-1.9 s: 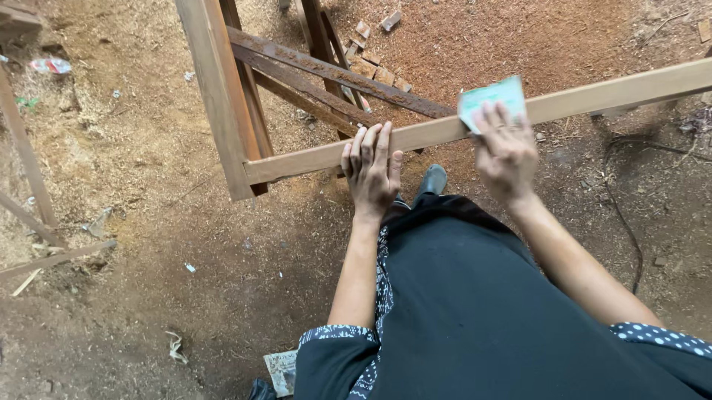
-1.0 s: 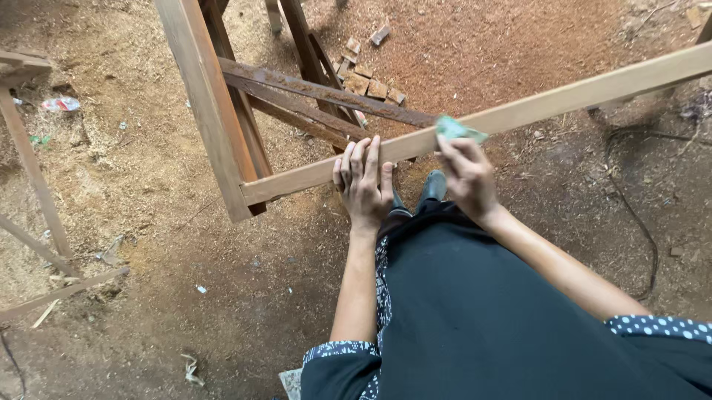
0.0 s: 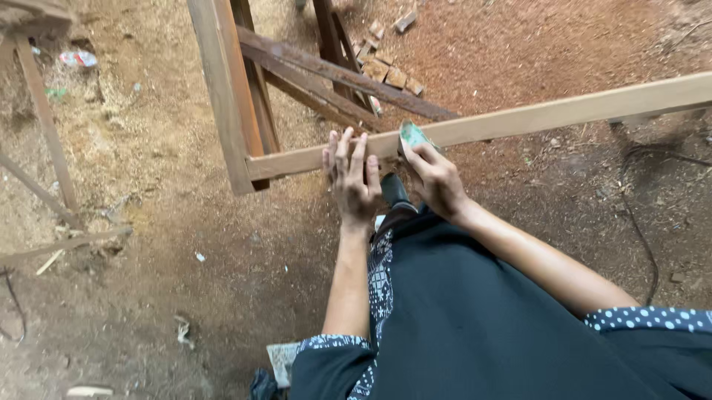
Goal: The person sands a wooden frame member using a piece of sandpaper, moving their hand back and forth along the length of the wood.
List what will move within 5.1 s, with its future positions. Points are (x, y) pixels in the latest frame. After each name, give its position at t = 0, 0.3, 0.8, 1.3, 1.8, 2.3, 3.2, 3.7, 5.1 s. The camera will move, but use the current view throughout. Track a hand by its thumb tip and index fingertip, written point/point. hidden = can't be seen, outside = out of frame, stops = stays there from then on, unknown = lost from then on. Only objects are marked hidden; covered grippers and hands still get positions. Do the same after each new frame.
green-backed sandpaper piece: (414, 139) (475, 133) (383, 140) (345, 139) (345, 137) (341, 139) (359, 132) (338, 132) (420, 114)
left hand: (372, 156)/(364, 135) (354, 174)/(344, 156) (328, 162)/(317, 143) (318, 158)/(312, 134) (314, 155)/(307, 133) (312, 158)/(305, 134) (314, 159)/(310, 135) (313, 160)/(306, 135) (337, 165)/(315, 131)
right hand: (406, 161)/(403, 142) (459, 150)/(462, 140) (378, 163)/(376, 148) (337, 164)/(338, 152) (338, 162)/(338, 152) (335, 162)/(333, 149) (348, 154)/(338, 135) (329, 154)/(322, 140) (402, 145)/(388, 131)

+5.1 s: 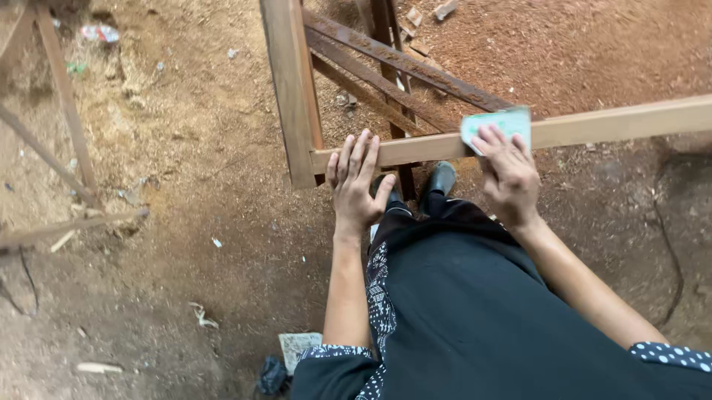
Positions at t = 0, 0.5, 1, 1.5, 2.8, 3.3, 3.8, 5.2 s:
green-backed sandpaper piece: (496, 129) (429, 144) (394, 142) (414, 131) (411, 136) (461, 127) (449, 138) (389, 108)
left hand: (395, 175)/(376, 138) (389, 184)/(372, 141) (352, 162)/(350, 129) (344, 160)/(347, 131) (354, 162)/(349, 130) (353, 162)/(341, 135) (349, 163)/(337, 136) (323, 141)/(322, 117)
right hand: (470, 160)/(458, 145) (422, 175)/(411, 158) (389, 168)/(383, 153) (396, 155)/(392, 140) (399, 163)/(392, 147) (434, 149)/(432, 130) (438, 163)/(433, 147) (372, 131)/(370, 111)

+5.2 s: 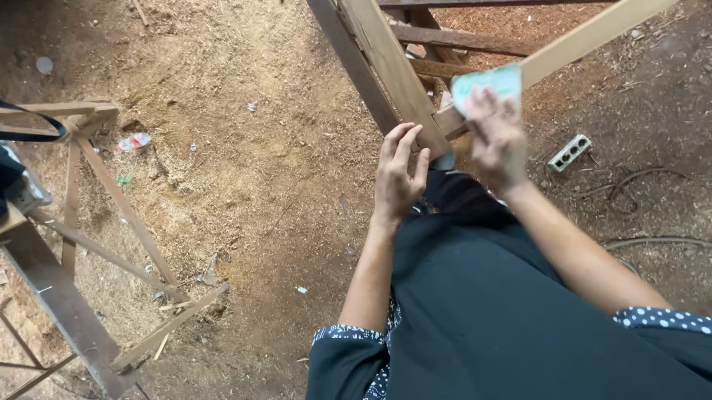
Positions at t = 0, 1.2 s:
green-backed sandpaper piece: (486, 89) (435, 125)
left hand: (425, 151)/(417, 127) (372, 109)/(377, 95)
right hand: (473, 120)/(464, 101) (422, 156)/(418, 135)

